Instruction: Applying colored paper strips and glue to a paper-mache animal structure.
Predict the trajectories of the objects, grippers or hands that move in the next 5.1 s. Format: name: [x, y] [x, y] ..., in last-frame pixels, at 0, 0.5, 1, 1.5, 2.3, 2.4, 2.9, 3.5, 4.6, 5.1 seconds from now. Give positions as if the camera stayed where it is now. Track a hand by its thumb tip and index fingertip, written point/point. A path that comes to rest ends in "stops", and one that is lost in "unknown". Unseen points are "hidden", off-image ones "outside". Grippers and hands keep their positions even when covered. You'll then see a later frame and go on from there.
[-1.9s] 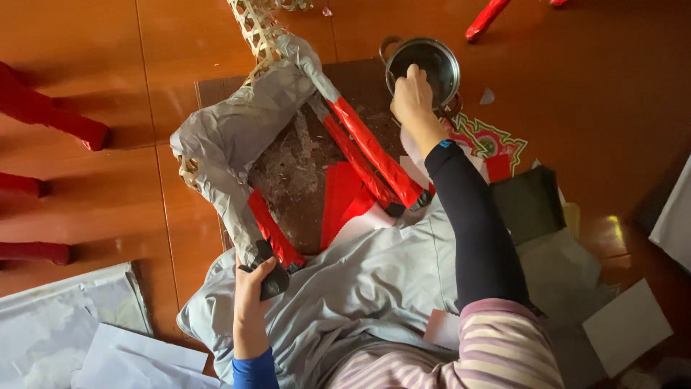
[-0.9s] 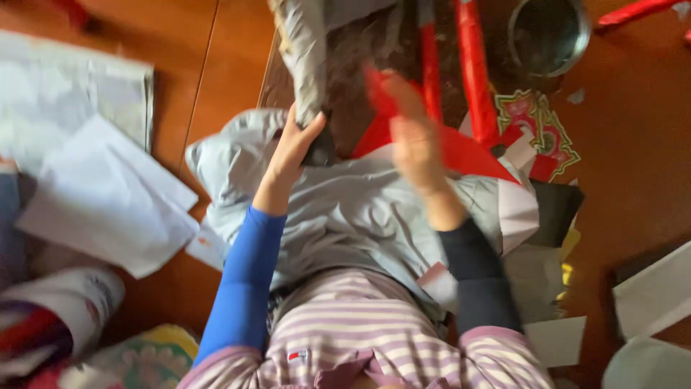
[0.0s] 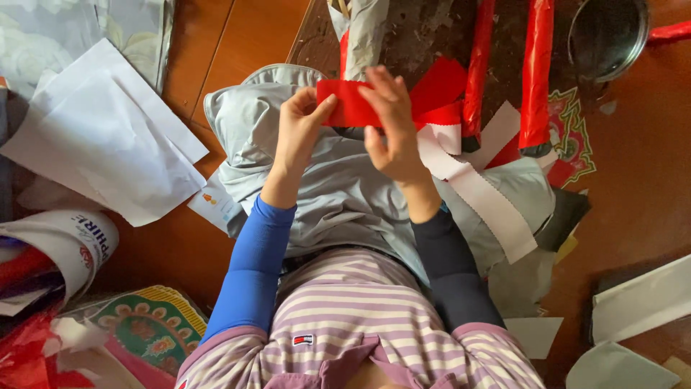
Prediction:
paper-mache horse figure: [378, 22] [378, 22] [378, 22] [374, 35] [374, 30] [378, 32] [373, 38] [375, 28] outside [367, 6]
single red paper strip with white back: [426, 135] [435, 134] [438, 128] [435, 123] [432, 113] [439, 112] [437, 151] [314, 90] [257, 67] [250, 10]
left hand: [331, 97]/[333, 100] [331, 100]/[335, 103] [319, 103]/[323, 107] [336, 112]/[341, 99] [370, 115]/[366, 99] [371, 116]/[366, 98] [330, 96]/[363, 115] [294, 99]/[247, 69] [219, 56]/[208, 47] [309, 32]/outside
right hand: [366, 129]/[354, 92] [398, 118]/[391, 119] [394, 113]/[393, 109] [390, 110]/[392, 108] [398, 125]/[389, 136] [377, 122]/[387, 98] [353, 93]/[353, 76] [358, 94]/[346, 87] [347, 91]/[355, 63] [331, 112]/[355, 74]

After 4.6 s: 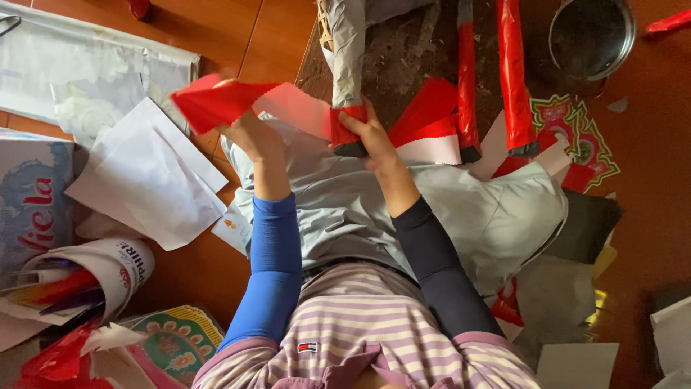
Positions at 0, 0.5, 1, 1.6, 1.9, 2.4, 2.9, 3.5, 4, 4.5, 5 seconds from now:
paper-mache horse figure: [351, 32] [345, 37] [350, 36] [357, 50] [361, 55] [360, 57] [361, 45] [353, 42] [355, 43] [373, 11] outside
single red paper strip with white back: [265, 99] [256, 54] [411, 93] [417, 98] [427, 97] [363, 118] [326, 63] [399, 94] [388, 101] [344, 101] [319, 77]
left hand: [232, 94]/[223, 87] [308, 67]/[297, 37] [347, 107]/[333, 83] [371, 121]/[365, 106] [370, 122]/[360, 105] [351, 126]/[319, 95] [318, 20]/[292, 12] [362, 110]/[338, 81] [367, 115]/[331, 68] [365, 125]/[332, 68] [286, 2]/outside
right hand: [344, 113]/[352, 89] [330, 132]/[346, 96] [370, 101]/[362, 103] [391, 124]/[383, 142] [350, 100]/[359, 100] [353, 99]/[341, 102] [333, 124]/[365, 86] [376, 99]/[368, 95] [358, 80]/[344, 84] [351, 56]/[329, 58] [327, 75]/[361, 36]

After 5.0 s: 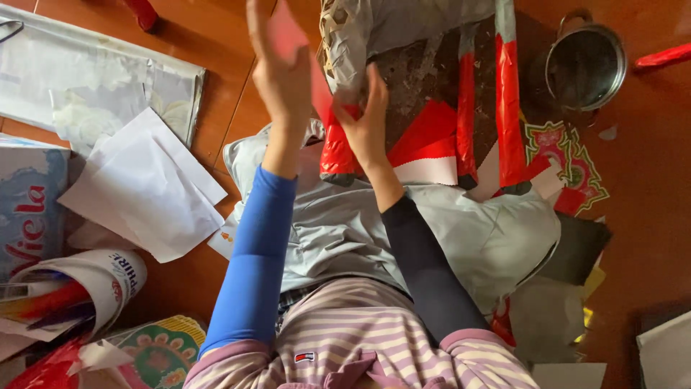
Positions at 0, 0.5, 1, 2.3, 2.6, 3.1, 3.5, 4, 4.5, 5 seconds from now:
paper-mache horse figure: [383, 32] [394, 29] [391, 35] [406, 32] [416, 36] [420, 39] [411, 42] [403, 27] [400, 38] [403, 40]
single red paper strip with white back: [326, 108] [379, 90] [362, 109] [357, 135] [363, 124] [357, 119] [353, 124] [346, 121] [343, 124] [342, 127]
glue brush stick: hidden hidden hidden hidden hidden [541, 109] [530, 108] [442, 69] [356, 137] [350, 100]
left hand: [299, 43]/[246, 3] [362, 88]/[337, 42] [363, 118]/[336, 84] [348, 88]/[344, 70] [351, 90]/[344, 70] [354, 94]/[339, 71] [343, 99]/[331, 72] [332, 92]/[322, 70] [297, 86]/[322, 74] [297, 87]/[322, 72]
right hand: [333, 106]/[364, 73] [377, 92]/[372, 93] [381, 111]/[379, 108] [358, 72]/[347, 67] [476, 86]/[482, 63] [563, 139]/[568, 120] [535, 132]/[526, 133] [476, 143]/[470, 132] [389, 173]/[377, 157] [381, 141]/[371, 122]

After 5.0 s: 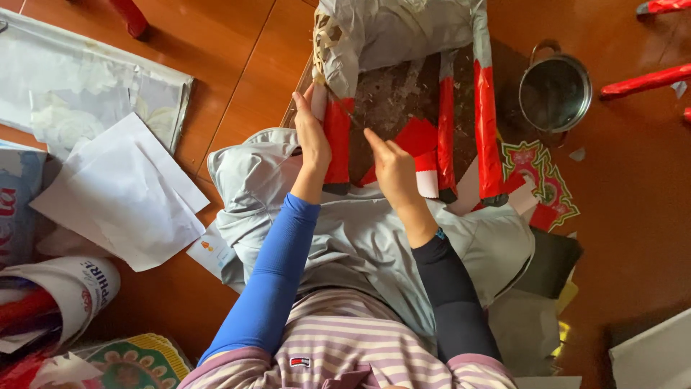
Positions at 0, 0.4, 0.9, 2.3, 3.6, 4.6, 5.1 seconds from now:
paper-mache horse figure: [397, 54] [396, 51] [396, 55] outside [381, 119] stops
single red paper strip with white back: [338, 135] [349, 121] hidden [358, 116] [394, 112] stops
glue brush stick: [344, 110] [577, 79] [565, 137] stops
bunch of red paper strips with white backs: [499, 357] [499, 357] [499, 357] [499, 357] [499, 357] [467, 347] [446, 345]
left hand: [295, 94]/[320, 80] [352, 117]/[332, 83] [346, 108]/[336, 80] [367, 183]/[338, 120] [377, 266]/[381, 259] [380, 238]/[384, 228] [388, 233]/[389, 223]
right hand: [376, 149]/[367, 130] [569, 129]/[575, 114] [490, 108]/[495, 92] [502, 191]/[463, 121] [568, 248]/[547, 268] [492, 331]/[492, 339] [491, 368]/[493, 370]

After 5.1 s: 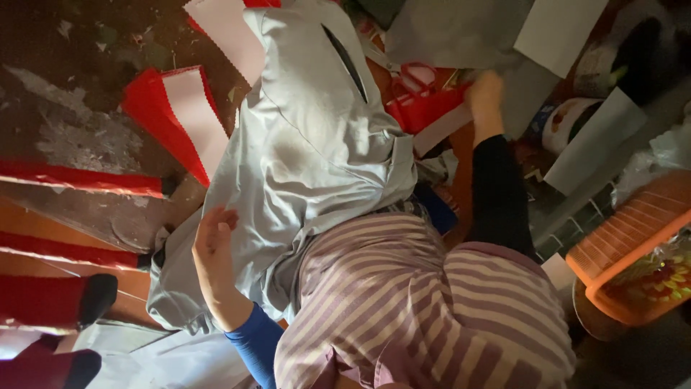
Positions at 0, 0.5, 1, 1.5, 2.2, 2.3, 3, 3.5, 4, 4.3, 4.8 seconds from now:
bunch of red paper strips with white backs: [434, 116] [428, 4] [177, 141] [33, 183] [159, 168] [155, 210] [212, 169] [244, 192] [213, 209] [153, 199] [84, 78]
left hand: [224, 221]/[222, 205] [224, 190]/[219, 168] [220, 140]/[202, 122] outside [140, 168]/[71, 130] [196, 180]/[139, 136] [246, 220]/[242, 216] [247, 243]/[238, 233] [199, 257]/[205, 246] [199, 245]/[165, 242] [207, 148]/[189, 139]
right hand: [480, 78]/[484, 76] outside [136, 90]/[96, 123] outside [186, 65]/[153, 57] [199, 127]/[150, 119] [241, 218]/[239, 213] [251, 224]/[246, 221] [220, 174]/[217, 169] [212, 231]/[188, 213] outside

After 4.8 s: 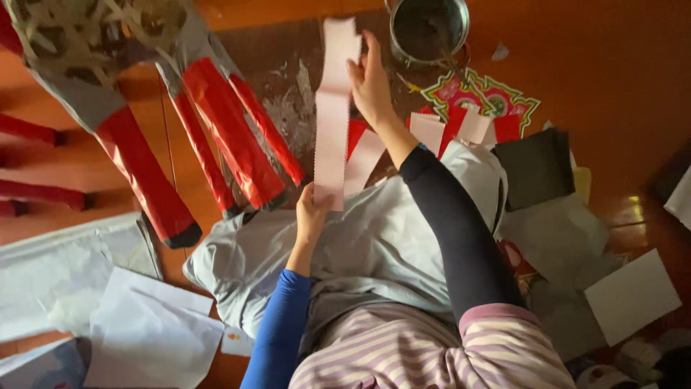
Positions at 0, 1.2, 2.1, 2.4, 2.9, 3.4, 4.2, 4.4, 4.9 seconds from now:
glue brush stick: [449, 52] [406, 65] [296, 109] [317, 139] [336, 205] [352, 213] [301, 105] [291, 101] [419, 37]
bunch of red paper strips with white backs: [335, 117] [315, 142] [317, 149] [315, 148] [316, 153] [321, 155] [315, 146] [315, 145] [323, 140]
left hand: [331, 196]/[323, 183] [320, 190]/[318, 191] [330, 203]/[330, 199] [325, 200]/[330, 196] [308, 189]/[324, 186] [306, 189]/[323, 182] [320, 200]/[332, 194] [321, 201]/[332, 199] [332, 193]/[342, 188]
right hand: [351, 62]/[364, 35] [415, 101]/[410, 94] [336, 124]/[325, 112] [355, 164]/[345, 147] [383, 234]/[367, 222] [391, 244]/[382, 230] [329, 132]/[321, 122] [327, 131]/[315, 113] [422, 49]/[417, 52]

